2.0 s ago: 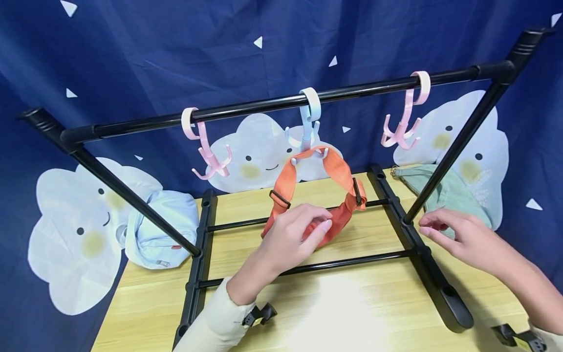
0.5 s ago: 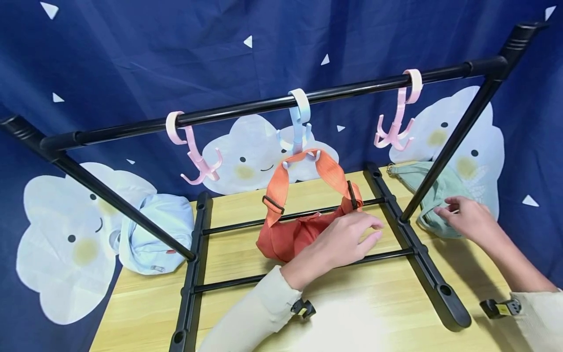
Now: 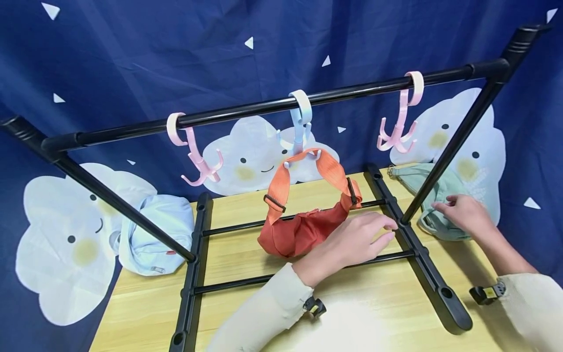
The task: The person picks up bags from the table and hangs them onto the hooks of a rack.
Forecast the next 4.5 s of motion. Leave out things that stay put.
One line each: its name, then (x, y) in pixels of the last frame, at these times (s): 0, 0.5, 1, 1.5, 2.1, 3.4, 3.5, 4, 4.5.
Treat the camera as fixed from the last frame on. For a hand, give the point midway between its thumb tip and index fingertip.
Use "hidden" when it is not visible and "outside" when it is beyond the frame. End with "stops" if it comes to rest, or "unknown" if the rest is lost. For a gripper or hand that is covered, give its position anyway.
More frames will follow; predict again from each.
green corduroy shoulder bag: (442, 193) (442, 193) (442, 193) (439, 191) (441, 195) (445, 200) (445, 199) (450, 200) (449, 207)
left hand: (395, 232) (403, 230) (406, 229) (411, 235) (417, 238) (444, 222) (444, 220) (451, 220) (445, 229)
right hand: (443, 200) (439, 208) (438, 208) (446, 205) (453, 189) (468, 210) (467, 211) (459, 221) (454, 227)

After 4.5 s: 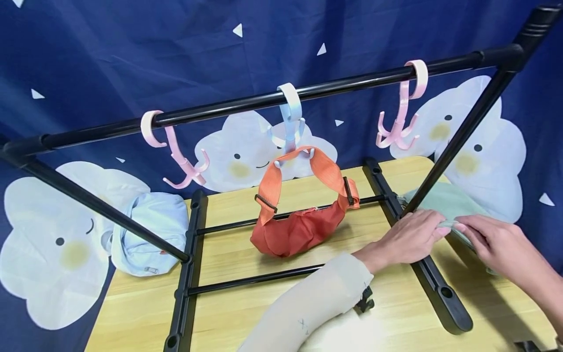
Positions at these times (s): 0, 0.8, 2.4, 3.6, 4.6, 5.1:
green corduroy shoulder bag: (452, 207) (477, 260) (434, 276) (413, 239) (406, 219) (404, 221)
left hand: (447, 228) (434, 245) (400, 207) (378, 151) (374, 122) (372, 126)
right hand: (457, 226) (456, 245) (445, 198) (436, 143) (433, 117) (428, 126)

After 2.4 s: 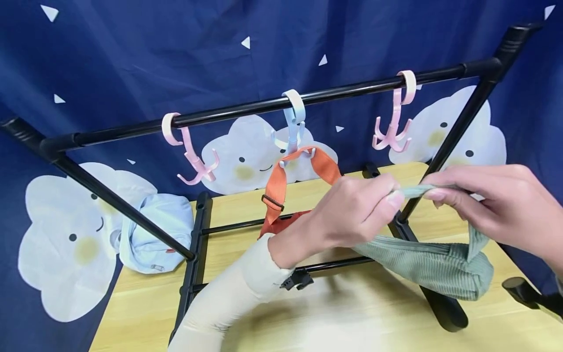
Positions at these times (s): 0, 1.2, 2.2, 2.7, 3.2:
green corduroy shoulder bag: (426, 266) (406, 231) (400, 215) (399, 217) (400, 221)
left hand: (394, 202) (374, 152) (370, 126) (369, 130) (372, 143)
right hand: (436, 196) (425, 144) (423, 122) (419, 130) (420, 142)

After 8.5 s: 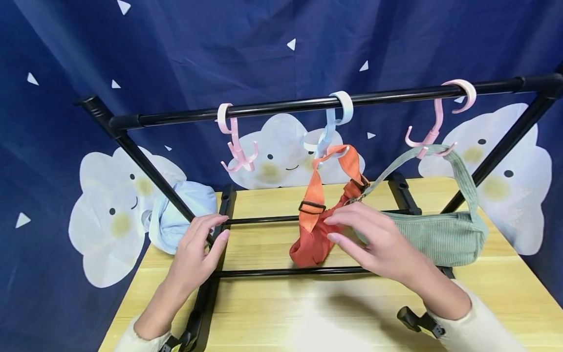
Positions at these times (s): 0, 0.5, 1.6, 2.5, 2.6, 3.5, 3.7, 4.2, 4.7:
light blue shoulder bag: (181, 215) (181, 215) (181, 215) (181, 215) (181, 215) (181, 218) (180, 218) (176, 227) (170, 242)
left hand: (224, 227) (209, 232) (177, 236) (153, 238) (151, 238) (154, 232) (152, 233) (141, 236) (131, 240)
right hand: (327, 230) (304, 241) (269, 251) (250, 256) (248, 257) (228, 264) (223, 263) (216, 262) (208, 262)

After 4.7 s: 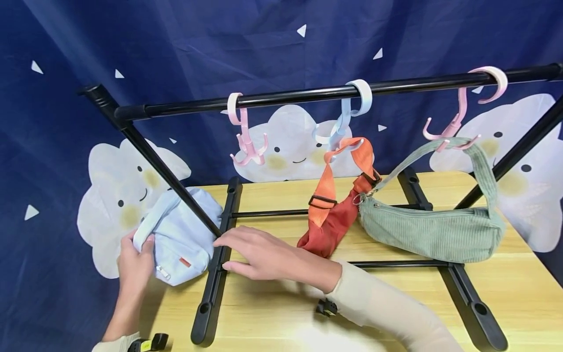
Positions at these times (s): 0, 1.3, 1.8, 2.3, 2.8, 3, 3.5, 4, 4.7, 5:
light blue shoulder bag: (179, 238) (159, 271) (148, 288) (160, 297) (187, 295) (205, 288) (230, 279) (252, 264) (272, 250) (275, 255)
left hand: (138, 234) (118, 263) (100, 281) (116, 290) (153, 280) (167, 281) (192, 259) (210, 248) (232, 241) (236, 203)
right hand: (216, 257) (186, 246) (173, 240) (175, 234) (197, 226) (203, 231) (228, 213) (255, 189) (274, 167) (278, 167)

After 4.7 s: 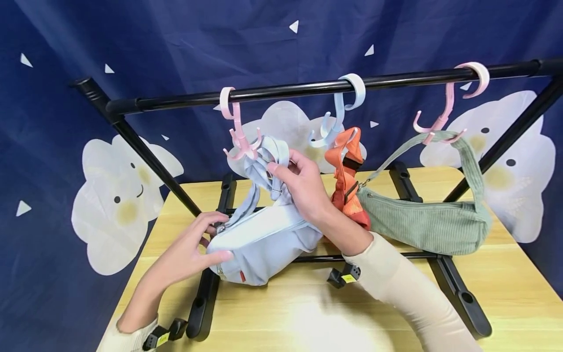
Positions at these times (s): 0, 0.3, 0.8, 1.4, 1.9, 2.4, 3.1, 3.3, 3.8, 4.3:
light blue shoulder bag: (266, 244) (269, 249) (272, 252) (278, 255) (276, 255) (270, 258) (265, 268) (264, 270) (257, 268) (254, 261)
left hand: (226, 236) (230, 198) (253, 189) (240, 191) (224, 181) (229, 180) (239, 184) (242, 187) (236, 189) (227, 192)
right hand: (267, 162) (271, 163) (274, 165) (279, 169) (286, 172) (289, 170) (276, 171) (279, 164) (279, 173) (272, 177)

